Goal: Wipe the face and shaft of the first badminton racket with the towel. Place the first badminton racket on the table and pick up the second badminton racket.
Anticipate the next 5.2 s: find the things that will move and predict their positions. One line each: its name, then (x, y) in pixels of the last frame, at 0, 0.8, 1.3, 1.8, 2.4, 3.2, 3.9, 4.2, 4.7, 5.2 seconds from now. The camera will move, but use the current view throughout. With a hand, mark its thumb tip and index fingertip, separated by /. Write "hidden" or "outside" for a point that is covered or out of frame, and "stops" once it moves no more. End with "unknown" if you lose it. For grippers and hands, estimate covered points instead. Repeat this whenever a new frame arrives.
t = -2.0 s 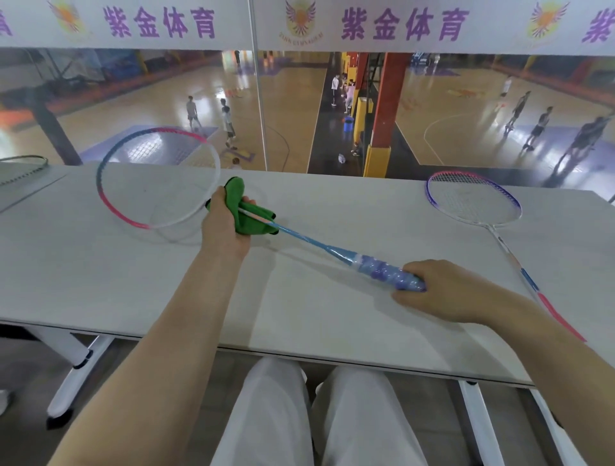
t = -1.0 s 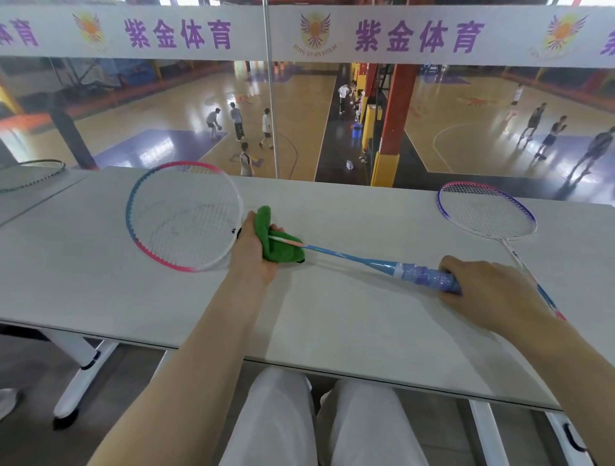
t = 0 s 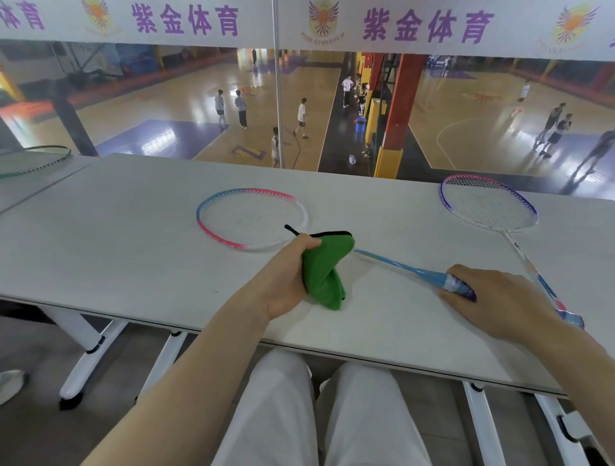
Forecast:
green towel with black trim: (325, 266) (286, 270) (261, 233) (324, 210) (314, 251) (316, 209) (289, 248) (304, 222) (306, 210) (274, 257)
left hand: (319, 243)/(340, 246) (294, 260)/(294, 243) (263, 223)/(257, 215) (313, 212)/(317, 201) (305, 255)/(322, 242) (294, 214)/(316, 208) (262, 249)/(295, 240) (284, 223)/(308, 212) (290, 214)/(310, 203) (266, 271)/(281, 248)
right hand: (446, 289)/(468, 297) (489, 297)/(500, 292) (365, 252)/(366, 245) (340, 237)/(340, 244) (341, 237)/(342, 251) (342, 235)/(341, 245) (344, 235)/(344, 251) (342, 235)/(342, 247) (342, 235)/(340, 245) (343, 236)/(350, 253)

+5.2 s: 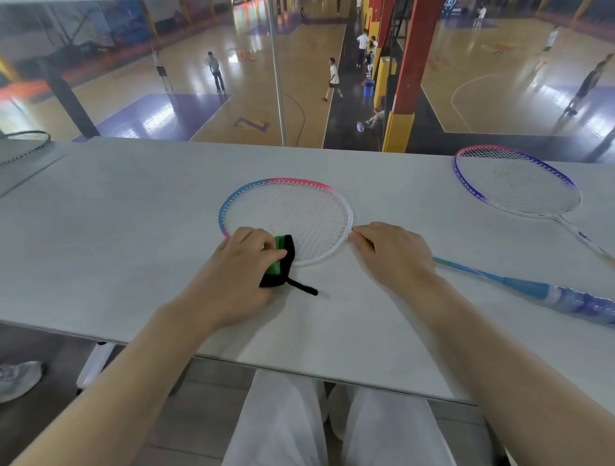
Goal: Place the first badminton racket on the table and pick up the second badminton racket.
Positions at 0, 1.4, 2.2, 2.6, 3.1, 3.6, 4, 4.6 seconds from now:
green towel with black trim: (278, 261) (265, 264) (284, 232) (305, 199) (289, 215) (261, 229) (291, 185) (268, 234)
left hand: (269, 279)/(285, 249) (231, 274)/(279, 244) (263, 243)/(301, 223) (295, 200)/(310, 196) (272, 218)/(297, 213) (246, 235)/(269, 223) (283, 190)/(296, 184) (246, 237)/(279, 232)
right hand: (360, 232)/(368, 252) (358, 233)/(364, 251) (357, 233)/(364, 251) (356, 233)/(362, 250) (357, 232)/(360, 248) stops

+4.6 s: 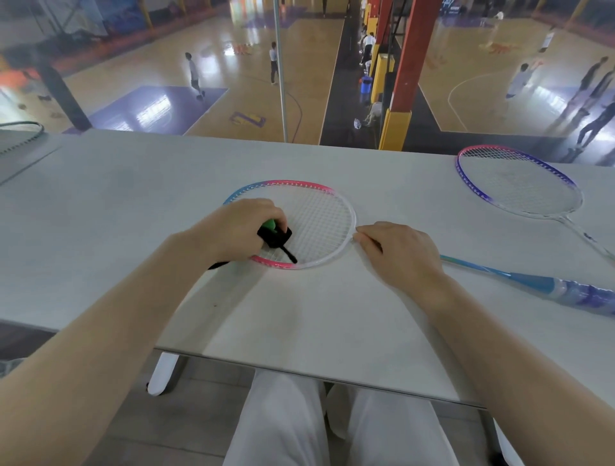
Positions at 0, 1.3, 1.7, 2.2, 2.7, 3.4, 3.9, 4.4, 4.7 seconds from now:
green towel with black trim: (273, 233) (269, 214) (253, 251) (283, 187) (262, 209) (245, 198) (264, 192) (227, 250) (234, 218)
left hand: (250, 235)/(284, 230) (249, 218)/(279, 211) (235, 253)/(266, 250) (275, 188)/(289, 182) (241, 215)/(273, 207) (230, 203)/(251, 193) (249, 195)/(271, 189) (213, 256)/(245, 248) (221, 224)/(248, 215)

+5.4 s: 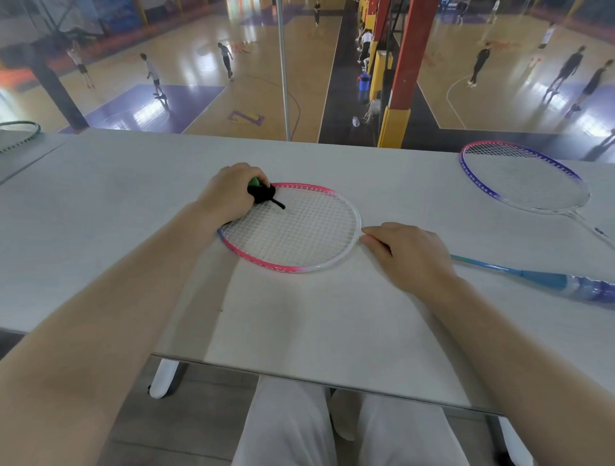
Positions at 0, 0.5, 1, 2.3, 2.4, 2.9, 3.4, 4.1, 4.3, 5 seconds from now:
pink, blue and white badminton racket with light blue shaft: (380, 237) (379, 239) (378, 239) (381, 237) (381, 237) (382, 239) (382, 240) (383, 238) (386, 229) (400, 212)
green towel with black trim: (258, 189) (225, 243) (236, 195) (281, 268) (296, 269) (343, 237) (347, 194) (299, 260) (283, 242) (237, 187)
left hand: (245, 194)/(265, 187) (205, 248)/(236, 234) (218, 200)/(243, 192) (270, 273)/(293, 260) (287, 275)/(309, 264) (344, 242)/(354, 233) (335, 194)/(345, 186) (281, 269)/(316, 253) (267, 254)/(301, 231) (228, 201)/(248, 162)
right hand: (367, 234)/(368, 244) (367, 235)/(367, 244) (364, 236)/(360, 239) (366, 235)/(361, 237) (366, 236)/(362, 238) (370, 236)/(382, 253) (366, 235)/(364, 241) (369, 232)/(369, 246) (369, 227)/(373, 222) (383, 204)/(395, 213)

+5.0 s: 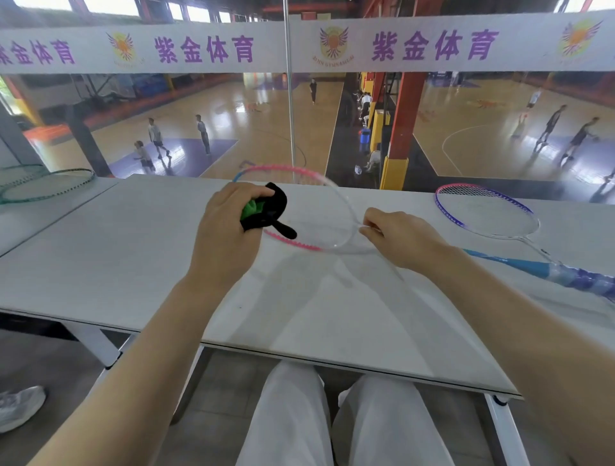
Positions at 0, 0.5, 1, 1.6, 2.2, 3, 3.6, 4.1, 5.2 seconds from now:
pink, blue and white badminton racket with light blue shaft: (377, 231) (380, 250) (374, 265) stops
green towel with black trim: (260, 208) (251, 218) (284, 234) (342, 239) (333, 277) (338, 256) (331, 244) (312, 267) (291, 281)
left hand: (253, 218)/(268, 192) (246, 225)/(260, 205) (282, 239)/(293, 229) (344, 243)/(345, 235) (331, 283)/(347, 277) (321, 251)/(341, 251) (317, 245)/(335, 237) (300, 272)/(325, 268) (278, 284)/(305, 281)
right hand: (363, 225)/(373, 232) (364, 241)/(371, 253) (361, 260)/(372, 272) (362, 265)/(372, 269) stops

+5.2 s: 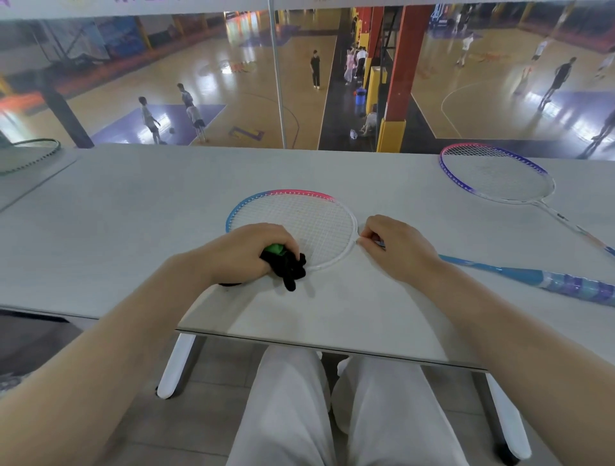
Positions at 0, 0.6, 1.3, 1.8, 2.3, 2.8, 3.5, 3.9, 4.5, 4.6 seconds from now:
green towel with black trim: (282, 259) (317, 203) (308, 222) (279, 259) (300, 211) (306, 198) (275, 250) (275, 244) (305, 191) (305, 192)
left hand: (268, 263)/(298, 259) (303, 204)/(322, 198) (293, 224)/(317, 219) (267, 261)/(295, 256) (286, 212)/(306, 207) (293, 200)/(309, 193) (264, 253)/(289, 248) (257, 247)/(287, 241) (292, 194)/(305, 186) (293, 194)/(306, 187)

